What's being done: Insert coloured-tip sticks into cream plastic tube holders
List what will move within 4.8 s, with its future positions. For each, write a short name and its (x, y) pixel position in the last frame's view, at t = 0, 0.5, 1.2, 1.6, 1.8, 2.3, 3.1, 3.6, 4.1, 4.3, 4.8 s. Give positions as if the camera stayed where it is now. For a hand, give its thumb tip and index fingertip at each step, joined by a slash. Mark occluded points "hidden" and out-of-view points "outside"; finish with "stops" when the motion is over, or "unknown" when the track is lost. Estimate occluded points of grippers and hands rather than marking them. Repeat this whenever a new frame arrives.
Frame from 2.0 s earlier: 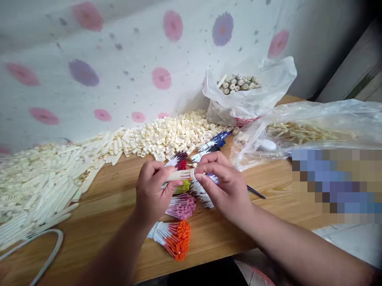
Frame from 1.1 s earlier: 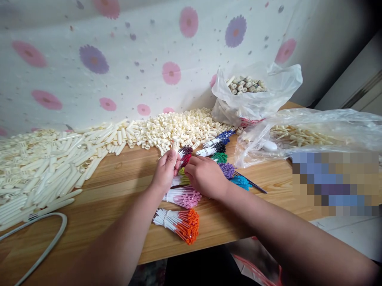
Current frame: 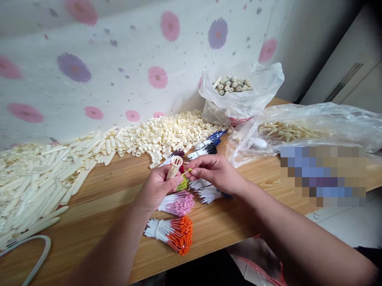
cream plastic tube holder: (174, 168) (173, 170) (173, 178) (175, 180) (176, 181) (177, 183) (178, 173) (178, 167) (151, 155) (159, 156) (162, 157)
yellow-green-tipped stick: (181, 176) (180, 183) (208, 184) (198, 182) (194, 183) (194, 182) (186, 173) (182, 167) hidden hidden hidden
left hand: (183, 176)/(177, 182) (181, 182)/(179, 187) (183, 182)/(181, 181) (183, 184)/(182, 183) (183, 185)/(183, 181) (185, 186)/(184, 184) (178, 177)/(181, 171) (179, 171)/(176, 168) (166, 157)/(159, 160) (171, 160)/(166, 162) (173, 162)/(168, 164)
right hand: (190, 174)/(186, 172) (190, 184)/(184, 182) (229, 190)/(222, 195) (210, 189)/(202, 197) (202, 188)/(195, 193) (205, 188)/(198, 189) (194, 172)/(192, 177) (193, 170)/(189, 174) (182, 162)/(181, 165) (181, 162)/(180, 165) (176, 166)/(177, 168)

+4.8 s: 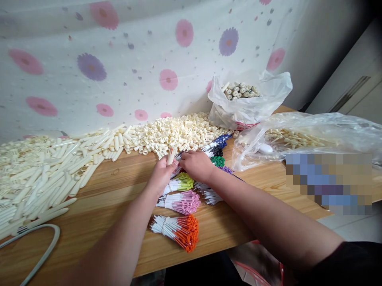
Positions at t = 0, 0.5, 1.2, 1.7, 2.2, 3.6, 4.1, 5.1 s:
cream plastic tube holder: (171, 156) (171, 156) (175, 166) (173, 167) (171, 171) (177, 162) (154, 153) (160, 157)
red-tipped stick: hidden (176, 170) (184, 165) (182, 167) (197, 172) (184, 161) hidden hidden
left hand: (181, 161)/(176, 163) (181, 162)/(176, 164) (188, 171)/(186, 175) (186, 168)/(185, 171) (183, 165)/(183, 170) (181, 165)/(179, 160) (162, 150)/(164, 156) (169, 157)/(171, 158)
right hand: (183, 166)/(184, 167) (184, 165)/(184, 165) (193, 163)/(188, 163) (188, 162)/(188, 165) (219, 181)/(213, 184) (190, 159)/(189, 164) (194, 146)/(188, 149) (197, 147)/(197, 150)

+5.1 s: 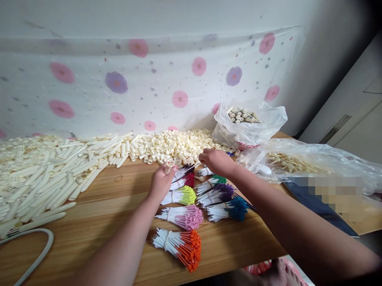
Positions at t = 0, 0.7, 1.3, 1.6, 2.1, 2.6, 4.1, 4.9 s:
cream plastic tube holder: (168, 168) (177, 178) (180, 182) (183, 185) (186, 183) (191, 178) (190, 186) (230, 221)
maroon-tipped stick: (189, 168) (194, 184) (218, 182) (207, 185) (199, 183) (200, 179) hidden hidden
left hand: (177, 168)/(178, 170) (194, 182)/(193, 187) (191, 178)/(189, 182) (190, 184)/(192, 187) (193, 183)/(192, 179) (193, 183)/(191, 175) (207, 193)/(200, 200) (225, 210)/(232, 217)
right hand: (203, 162)/(203, 165) (202, 178)/(199, 176) (236, 189)/(230, 186) (219, 196)/(211, 196) (208, 186)/(201, 185) (207, 180)/(206, 183) (245, 208)/(244, 212) (240, 202)/(238, 203)

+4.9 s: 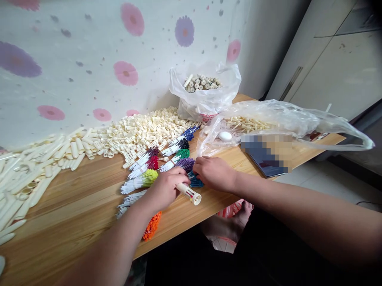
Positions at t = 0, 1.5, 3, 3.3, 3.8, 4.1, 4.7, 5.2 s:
cream plastic tube holder: (189, 192) (167, 174) (164, 180) (165, 182) (170, 170) (170, 168) (169, 160) (165, 160)
light-blue-tipped stick: hidden (180, 175) (171, 184) (171, 186) (175, 171) (173, 166) hidden hidden
left hand: (184, 184)/(190, 189) (183, 178)/(179, 181) (176, 174)/(176, 174) (177, 174)/(178, 175) (167, 173)/(177, 164) (168, 171)/(171, 165) (163, 163)/(166, 164) (172, 165)/(170, 170)
right hand: (198, 173)/(198, 174) (186, 171)/(186, 171) (187, 191)/(174, 201) (185, 192)/(175, 196) (186, 169)/(180, 171) (182, 163)/(180, 167) (187, 151)/(182, 154) (185, 168)/(187, 170)

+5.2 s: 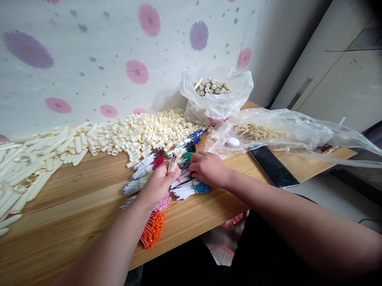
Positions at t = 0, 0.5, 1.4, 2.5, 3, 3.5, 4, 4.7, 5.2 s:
cream plastic tube holder: (174, 162) (176, 165) (169, 171) (178, 188) (183, 178) (181, 172) (183, 173) (182, 169) (162, 159)
purple-tipped stick: (184, 176) (193, 165) (183, 182) (194, 195) (192, 181) (187, 172) (189, 173) (187, 168) hidden
left hand: (181, 168)/(178, 173) (181, 171)/(178, 174) (188, 183)/(185, 189) (189, 185)/(182, 194) (178, 182)/(187, 173) (183, 177)/(182, 170) (185, 177)/(184, 176) (184, 173)/(181, 172) (172, 163)/(169, 167)
right hand: (192, 172)/(194, 174) (208, 154)/(209, 161) (190, 178)/(185, 177) (206, 205)/(195, 209) (200, 179)/(198, 184) (196, 171)/(192, 177) (199, 169)/(196, 174) (194, 167)/(196, 174) (197, 153)/(194, 156)

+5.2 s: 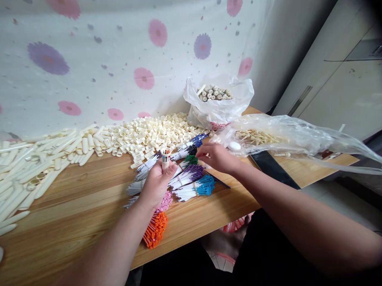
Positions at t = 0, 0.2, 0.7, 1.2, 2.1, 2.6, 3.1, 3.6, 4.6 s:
cream plastic tube holder: (166, 160) (165, 157) (173, 160) (171, 160) (171, 170) (172, 177) (177, 186) (178, 185) (180, 183)
green-tipped stick: hidden (183, 165) (183, 165) (192, 151) (185, 178) (215, 183) (190, 197) (187, 196) (185, 189)
left hand: (175, 164)/(171, 168) (176, 163)/(174, 166) (182, 166)/(183, 164) (180, 165)/(181, 164) (190, 178)/(186, 183) (182, 172)/(183, 176) (190, 178)/(186, 189) (195, 187)/(183, 193) (192, 185)/(190, 183)
right hand: (199, 156)/(196, 158) (194, 160)/(191, 163) (193, 159)/(193, 161) (208, 148)/(206, 150) (195, 173)/(193, 169) (237, 187)/(224, 199) (204, 206)/(193, 216) (203, 208)/(192, 214) (198, 186)/(189, 190)

